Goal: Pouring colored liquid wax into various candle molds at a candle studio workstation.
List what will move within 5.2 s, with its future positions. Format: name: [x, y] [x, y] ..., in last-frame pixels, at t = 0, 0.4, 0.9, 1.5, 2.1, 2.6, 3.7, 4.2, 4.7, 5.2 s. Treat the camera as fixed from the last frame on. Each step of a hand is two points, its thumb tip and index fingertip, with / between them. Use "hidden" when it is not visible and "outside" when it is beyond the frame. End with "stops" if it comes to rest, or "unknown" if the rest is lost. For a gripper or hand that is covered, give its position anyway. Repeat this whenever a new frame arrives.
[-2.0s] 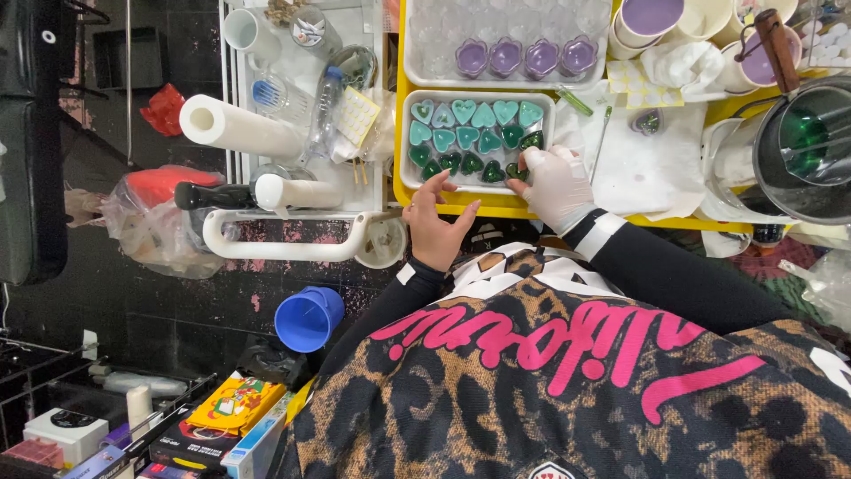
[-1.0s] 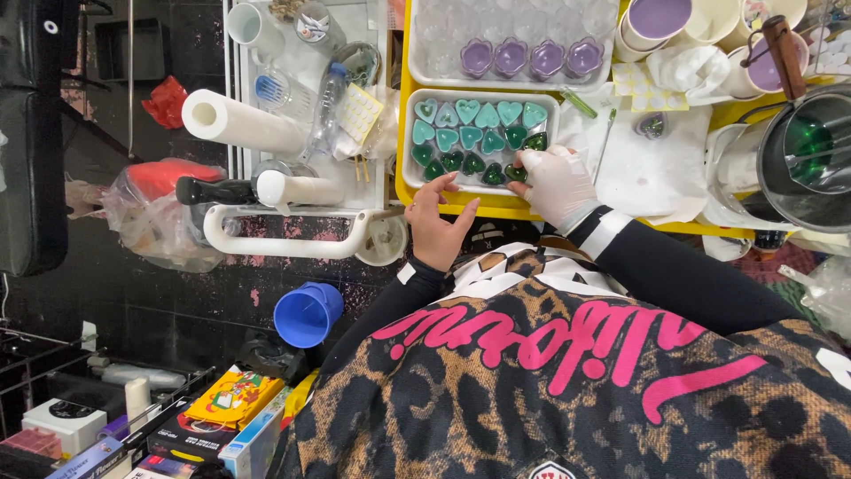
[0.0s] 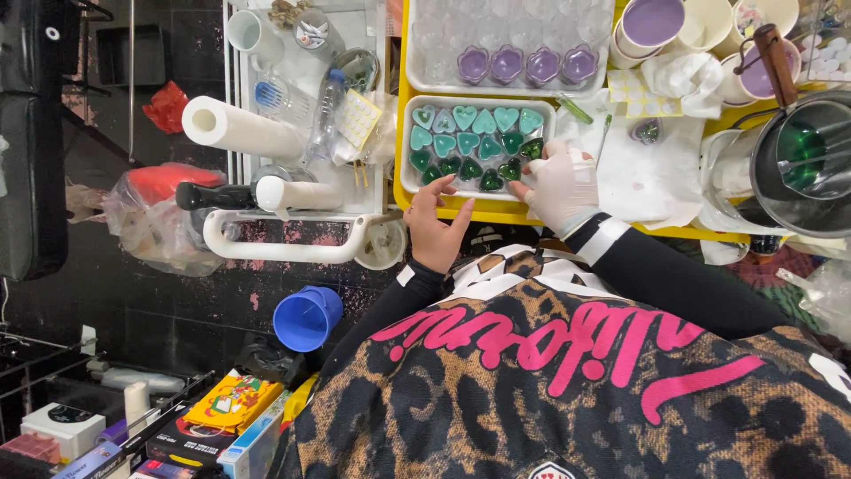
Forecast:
purple heart-shaped candle mold: [646, 132] [646, 132] [646, 132] [646, 132] [646, 132] [607, 151] [617, 176] [617, 176] [617, 176] [610, 172]
long thin metal spoon: [602, 141] [602, 141] [602, 141] [602, 141] [602, 141] [602, 141] [602, 141] [602, 172] [644, 181] [702, 215]
left hand: [471, 205]/[450, 177] [470, 205]/[450, 178] [473, 203]/[455, 177] [499, 195]/[490, 173] [618, 166]/[603, 127] [583, 172]/[589, 140] [573, 172]/[555, 176] [596, 169]/[577, 174] [624, 192]/[612, 199] [597, 194]/[611, 158]
right hand: [512, 189]/[528, 176] [505, 186]/[526, 176] [512, 195]/[518, 179] [554, 187]/[553, 169] [744, 194]/[741, 183] [748, 194]/[741, 182] [678, 218]/[672, 208] [638, 229]/[633, 212] [619, 250]/[622, 225] [671, 244]/[676, 239]

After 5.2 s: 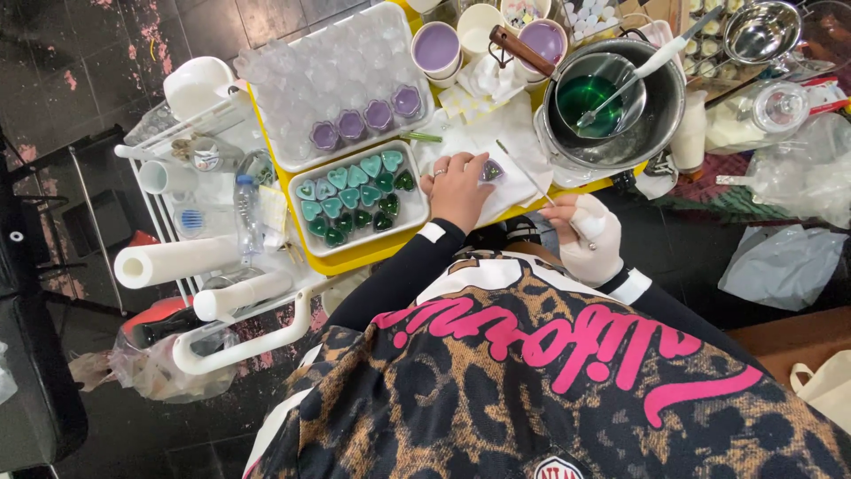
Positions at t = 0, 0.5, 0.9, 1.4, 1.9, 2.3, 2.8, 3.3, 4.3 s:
purple heart-shaped candle mold: [491, 170] [466, 175] [452, 189] [449, 193] [452, 195] [455, 197] [458, 196] [461, 199] [465, 201]
long thin metal spoon: [543, 192] [559, 189] [535, 176] [533, 175] [535, 175] [538, 173] [542, 174] [552, 176] [552, 175]
left hand: [490, 192]/[485, 158] [469, 192]/[458, 163] [459, 205]/[442, 179] [462, 209]/[434, 185] [464, 210]/[437, 191] [468, 212]/[440, 193] [469, 212]/[443, 190] [466, 219]/[457, 184] [470, 219]/[458, 188]
right hand: [549, 219]/[549, 214] [598, 206]/[580, 204] [604, 161]/[576, 179] [604, 148]/[573, 174] [595, 149]/[571, 169] [595, 147]/[572, 169] [602, 147]/[578, 167] [624, 131]/[599, 168] [621, 134]/[597, 170]

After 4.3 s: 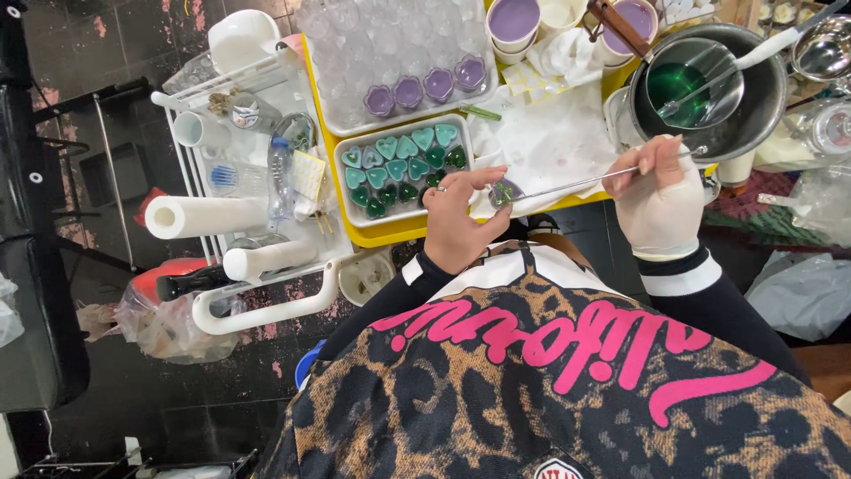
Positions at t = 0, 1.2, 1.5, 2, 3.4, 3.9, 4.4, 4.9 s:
purple heart-shaped candle mold: [504, 193] [505, 191] [508, 187] [524, 178] [499, 172] [494, 177] [499, 174] [522, 171]
long thin metal spoon: [602, 177] [621, 167] [625, 166] [641, 148] [604, 196] [603, 210] [625, 203] [649, 149]
left hand: [506, 212]/[499, 178] [509, 209]/[502, 173] [513, 205]/[502, 170] [529, 196]/[519, 162] [503, 190]/[499, 145] [498, 197]/[494, 151] [504, 194]/[500, 150] [528, 186]/[518, 155]
right hand: [682, 142]/[649, 177] [719, 139]/[682, 177] [712, 141]/[677, 171] [725, 126]/[689, 151] [672, 230]/[648, 215] [641, 233]/[634, 226] [669, 231]/[652, 222] [743, 134]/[700, 160]

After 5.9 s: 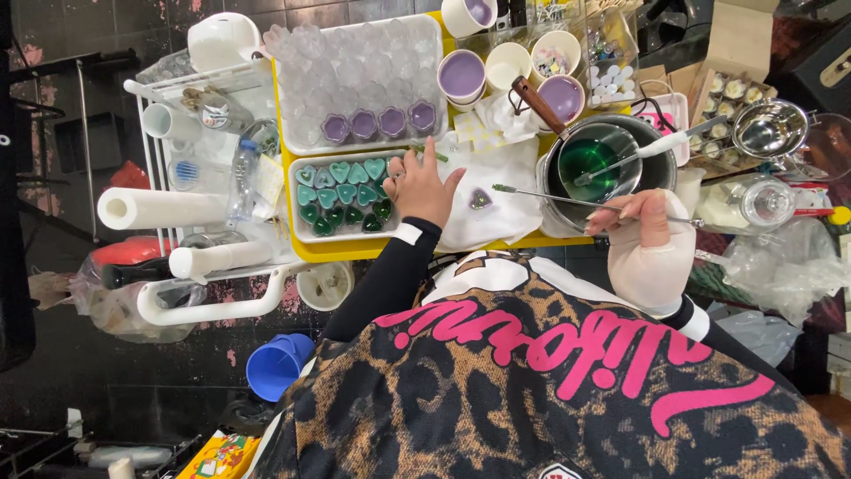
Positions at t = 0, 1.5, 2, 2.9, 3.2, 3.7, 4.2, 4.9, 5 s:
long thin metal spoon: [594, 205] [561, 212] [551, 206] [570, 197] [578, 198] [582, 199] [604, 213] [612, 219] [615, 219]
small vial of green glitter: [436, 156] [448, 201] [449, 203] [458, 200] [463, 198] [469, 196] [489, 184] [515, 172] [520, 171]
left hand: [463, 174]/[429, 141] [455, 205]/[446, 210] [457, 207]/[451, 212] [466, 205]/[443, 220] [471, 206]/[452, 220] [477, 206]/[460, 222] [484, 199]/[489, 204] [509, 188]/[521, 185] [515, 188]/[528, 182]
right hand: [662, 203]/[631, 219] [602, 218]/[585, 224] [584, 202]/[569, 216] [636, 176]/[608, 203] [649, 183]/[619, 206] [650, 187]/[619, 212] [674, 215]/[642, 226] [668, 231]/[637, 237] [668, 231]/[637, 235]

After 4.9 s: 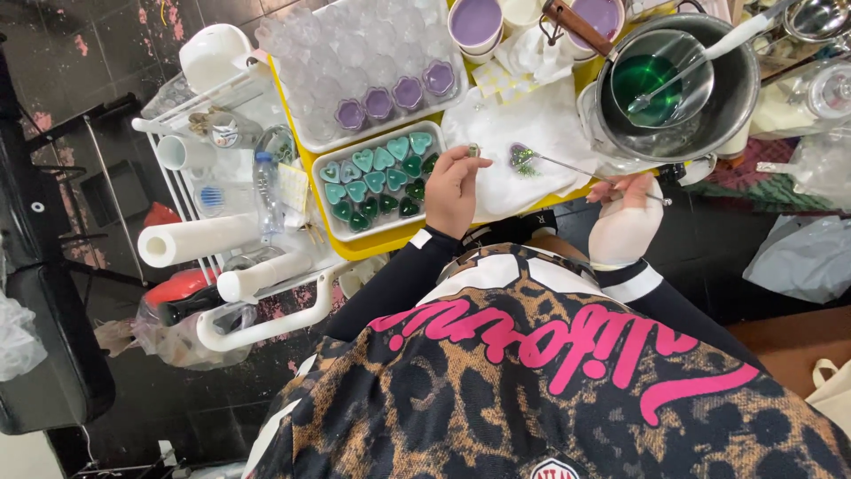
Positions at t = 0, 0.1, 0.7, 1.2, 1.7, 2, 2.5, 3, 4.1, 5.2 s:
purple heart-shaped candle mold: [520, 157] [520, 157] [520, 157] [530, 155] [518, 164] [502, 171] [492, 178] [492, 178] [472, 178] [453, 183]
long thin metal spoon: [592, 176] [595, 174] [595, 176] [595, 176] [594, 182] [587, 187] [580, 188] [582, 187] [573, 177] [558, 153]
small vial of green glitter: [472, 152] [477, 150] [493, 141] [499, 140] [470, 151] [451, 162] [441, 171] [442, 173] [425, 173] [410, 174]
left hand: [475, 167]/[485, 162] [481, 166]/[492, 157] [519, 178]/[522, 137] [524, 173]/[522, 142] [519, 185]/[506, 153] [508, 192]/[490, 161] [499, 198]/[479, 166] [498, 199]/[481, 167] [480, 197]/[465, 166] [460, 202]/[450, 169]
right hand: [653, 176]/[623, 189] [652, 177]/[622, 187] [641, 176]/[615, 184] [639, 176]/[621, 179] [652, 189]/[630, 191] [643, 186]/[622, 190] [634, 185]/[615, 188] [632, 183]/[614, 188] [628, 168]/[612, 180] [609, 118]/[603, 142]

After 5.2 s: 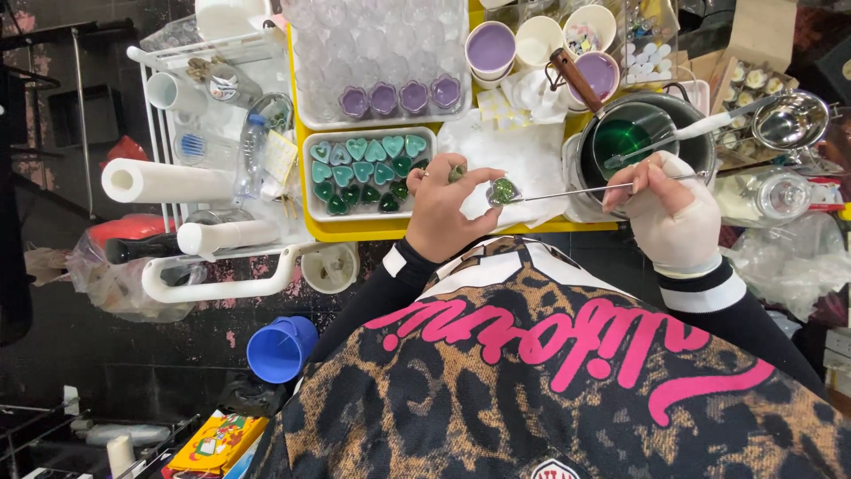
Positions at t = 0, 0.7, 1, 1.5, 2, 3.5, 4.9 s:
purple heart-shaped candle mold: [503, 192] [507, 194] [508, 196] [508, 195] [508, 195] [511, 192] [516, 164]
long thin metal spoon: [601, 189] [607, 184] [608, 183] [608, 184] [611, 184] [634, 175] [618, 195]
left hand: [496, 213]/[500, 178] [501, 214]/[504, 181] [503, 217]/[505, 184] [502, 217]/[504, 184] [502, 216]/[505, 184] [508, 217]/[504, 180] [487, 178]/[484, 159]
right hand: [661, 169]/[647, 189] [679, 149]/[649, 178] [672, 151]/[646, 179] [675, 151]/[649, 180] [678, 157]/[652, 181] [726, 153]/[688, 184] [684, 206]/[652, 207]

